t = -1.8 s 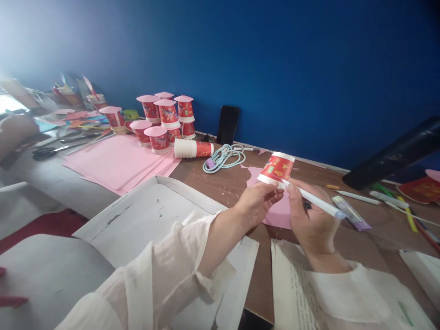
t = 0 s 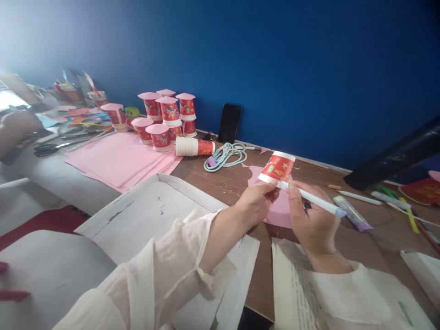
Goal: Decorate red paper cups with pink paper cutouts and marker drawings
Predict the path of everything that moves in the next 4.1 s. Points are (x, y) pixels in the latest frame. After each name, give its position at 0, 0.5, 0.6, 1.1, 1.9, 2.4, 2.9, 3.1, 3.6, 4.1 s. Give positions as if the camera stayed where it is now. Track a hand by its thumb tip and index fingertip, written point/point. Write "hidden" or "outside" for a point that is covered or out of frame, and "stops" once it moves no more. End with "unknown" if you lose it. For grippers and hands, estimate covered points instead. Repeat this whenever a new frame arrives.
left hand: (277, 180)/(277, 178) (276, 181)/(278, 178) (275, 181)/(277, 179) (275, 181)/(276, 179) (275, 181)/(277, 179) (277, 183)/(279, 179) (276, 182)/(278, 179) (275, 182)/(276, 179) (274, 181)/(276, 179) (289, 182)/(287, 178)

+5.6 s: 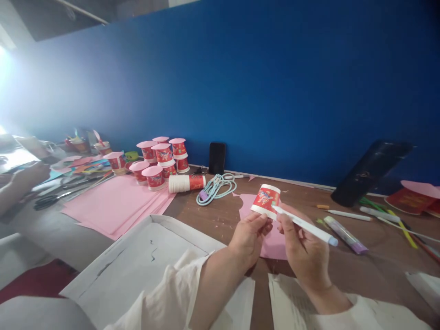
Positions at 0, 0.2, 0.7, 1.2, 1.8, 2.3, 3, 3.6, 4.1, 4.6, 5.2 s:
white marker with pale blue end: (305, 225) (306, 222) (304, 221) (301, 222) (297, 221) (301, 221) stops
right hand: (283, 218)/(280, 208) (282, 218)/(278, 210) (282, 217)/(279, 209) (281, 217)/(278, 211) (277, 218)/(273, 214) (280, 217)/(278, 212) (281, 216)/(279, 210) (279, 218)/(276, 213) (281, 215)/(279, 208) stops

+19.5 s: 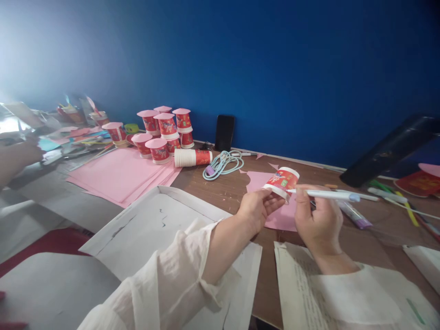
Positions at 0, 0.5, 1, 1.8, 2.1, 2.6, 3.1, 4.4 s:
red patterned paper cup: (283, 182) (282, 180) (282, 181) (281, 180) (282, 181) (282, 181) (282, 182) (294, 189)
white marker with pale blue end: (325, 194) (321, 194) (324, 195) (320, 194) (325, 195) (326, 195) (324, 195) (335, 190)
right hand: (299, 191)/(295, 190) (295, 193)/(292, 192) (299, 190)/(295, 189) (296, 193)/(292, 192) (298, 191)/(294, 189) (299, 191)/(295, 189) (299, 192)/(293, 190) (324, 181)/(309, 179)

